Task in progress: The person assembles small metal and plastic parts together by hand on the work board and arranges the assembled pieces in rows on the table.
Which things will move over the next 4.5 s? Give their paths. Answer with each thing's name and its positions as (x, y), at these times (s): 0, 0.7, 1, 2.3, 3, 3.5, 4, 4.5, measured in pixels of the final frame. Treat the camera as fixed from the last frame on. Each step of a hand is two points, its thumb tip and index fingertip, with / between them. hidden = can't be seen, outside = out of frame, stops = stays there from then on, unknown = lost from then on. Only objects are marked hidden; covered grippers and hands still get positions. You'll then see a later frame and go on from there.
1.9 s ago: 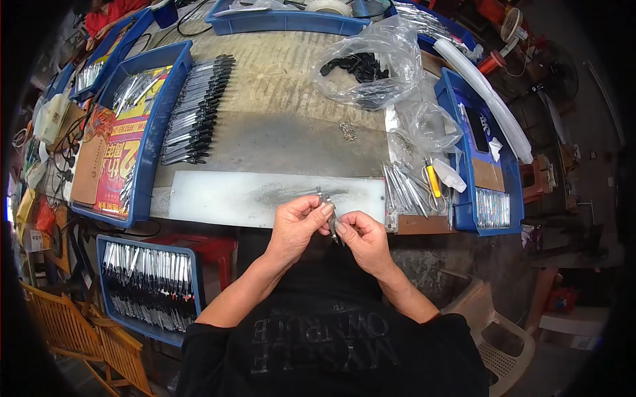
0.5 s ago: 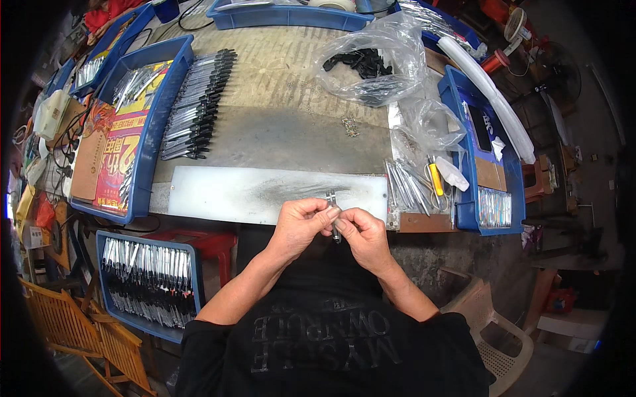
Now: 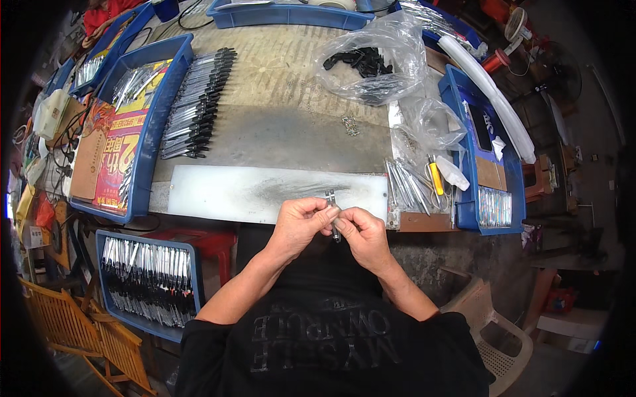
pair of silver pen barrels: (334, 215) (332, 216) (333, 216) (342, 199) (335, 188) (316, 174) (316, 175) (311, 171)
black rubber pen grips: hidden hidden hidden hidden hidden hidden (362, 71) (356, 110)
left hand: (335, 209)/(337, 213) (334, 210)/(336, 214) (334, 210)/(336, 214) (340, 205)/(337, 195) (333, 191)/(329, 186) (312, 177)/(308, 175) (313, 178)/(310, 175) (308, 175)/(306, 170)
right hand: (337, 220)/(338, 219) (336, 222)/(337, 221) (336, 221)/(338, 220) (348, 193)/(349, 200) (342, 178)/(344, 191) (373, 63)/(371, 63) (363, 71)/(363, 69) (365, 95)/(362, 97)

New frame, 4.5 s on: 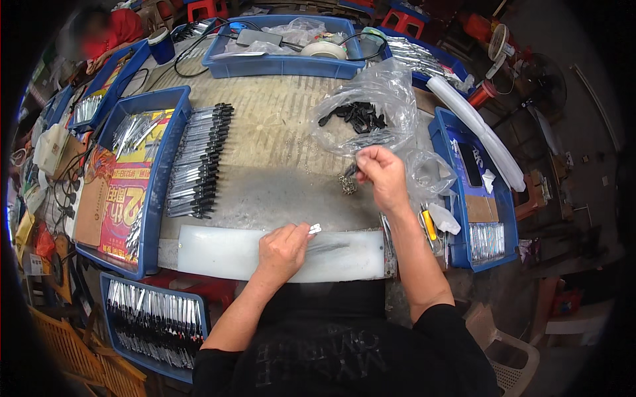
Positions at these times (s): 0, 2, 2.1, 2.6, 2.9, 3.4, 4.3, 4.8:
pair of silver pen barrels: (312, 230) (327, 269) (327, 269) (328, 269) (328, 269) (331, 272) (331, 269) (331, 265)
black rubber pen grips: (352, 170) (338, 264) (337, 265) (337, 267) (337, 268) (338, 270) (338, 267) (339, 264)
left hand: (310, 234)/(307, 229) (326, 270)/(323, 264) (326, 270)/(322, 265) (327, 271)/(325, 264) (327, 272)/(323, 265) (326, 275)/(325, 268) (325, 271)/(324, 266) (327, 269)/(326, 262)
right hand: (360, 156)/(357, 156) (351, 251)/(351, 258) (350, 254)/(350, 260) (347, 262)/(348, 261) (339, 275)/(337, 258) (342, 277)/(344, 265) (344, 271)/(343, 259) (344, 268)/(341, 256)

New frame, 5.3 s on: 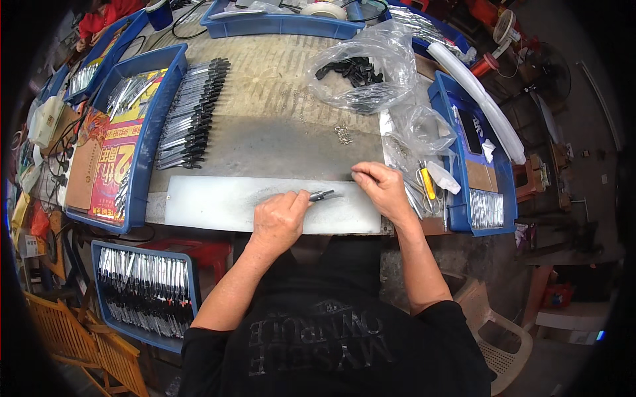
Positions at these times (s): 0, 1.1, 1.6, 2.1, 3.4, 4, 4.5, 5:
right hand: (355, 177)/(354, 169) (361, 138)/(361, 138) (332, 181)/(336, 180) (326, 191)/(328, 192) (356, 142)/(356, 140) (359, 147)/(360, 144) (326, 196)/(331, 192) (326, 198)/(332, 196)

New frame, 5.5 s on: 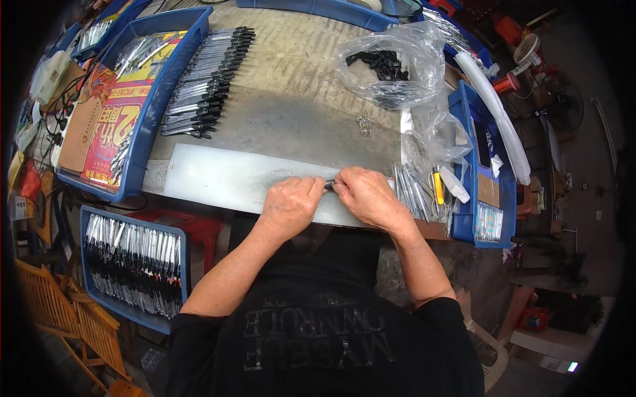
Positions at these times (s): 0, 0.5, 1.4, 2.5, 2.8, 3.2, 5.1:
pair of silver pen barrels: (327, 185) (328, 183) (328, 188) (211, 73) (216, 75) (216, 76) hidden
black rubber pen grips: (330, 185) (332, 182) (332, 188) (225, 72) (228, 74) (228, 75) hidden
left hand: (322, 191)/(318, 183) (322, 190)/(317, 185) (323, 193)/(319, 189) (211, 73)/(212, 66) (214, 77)/(216, 72) (206, 79)/(216, 71) (149, 122)/(147, 121)

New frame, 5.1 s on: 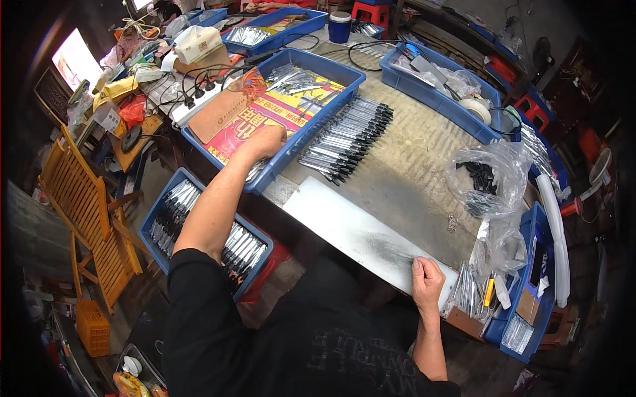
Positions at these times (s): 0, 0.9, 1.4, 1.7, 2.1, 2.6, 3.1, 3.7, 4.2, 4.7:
silver pen barrel: hidden (349, 190) (394, 250) (397, 257) (394, 258) (390, 260) (397, 267) (411, 274) (408, 278) (407, 279)
silver pen barrel: hidden hidden hidden hidden hidden hidden (468, 283) (414, 281) stops
left hand: (284, 143)/(281, 141) (354, 181)/(356, 177) (400, 246)/(400, 241) (404, 252)/(403, 248) unknown
right hand: (417, 260)/(417, 259) (415, 260)/(414, 259) (395, 267)/(390, 271) (401, 276)/(397, 276) (471, 284)/(472, 280) (471, 282)/(475, 281) (466, 282)/(465, 285) (418, 284)/(415, 279) (408, 288)/(404, 292) (409, 288)/(407, 289)

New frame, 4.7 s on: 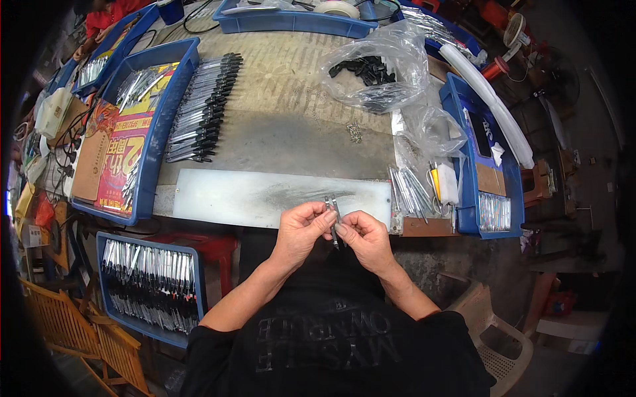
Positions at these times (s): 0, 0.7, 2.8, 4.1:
silver pen barrel: (331, 218) (331, 221) (338, 210) (334, 201)
silver pen barrel: (336, 220) (335, 223) (340, 213) (335, 204)
left hand: (332, 212)/(336, 212) (333, 214)/(336, 216) (339, 216)/(337, 206) (327, 207)/(326, 202)
right hand: (338, 227)/(339, 228) (334, 228)/(337, 232) (345, 202)/(345, 211) (432, 130)/(430, 130)

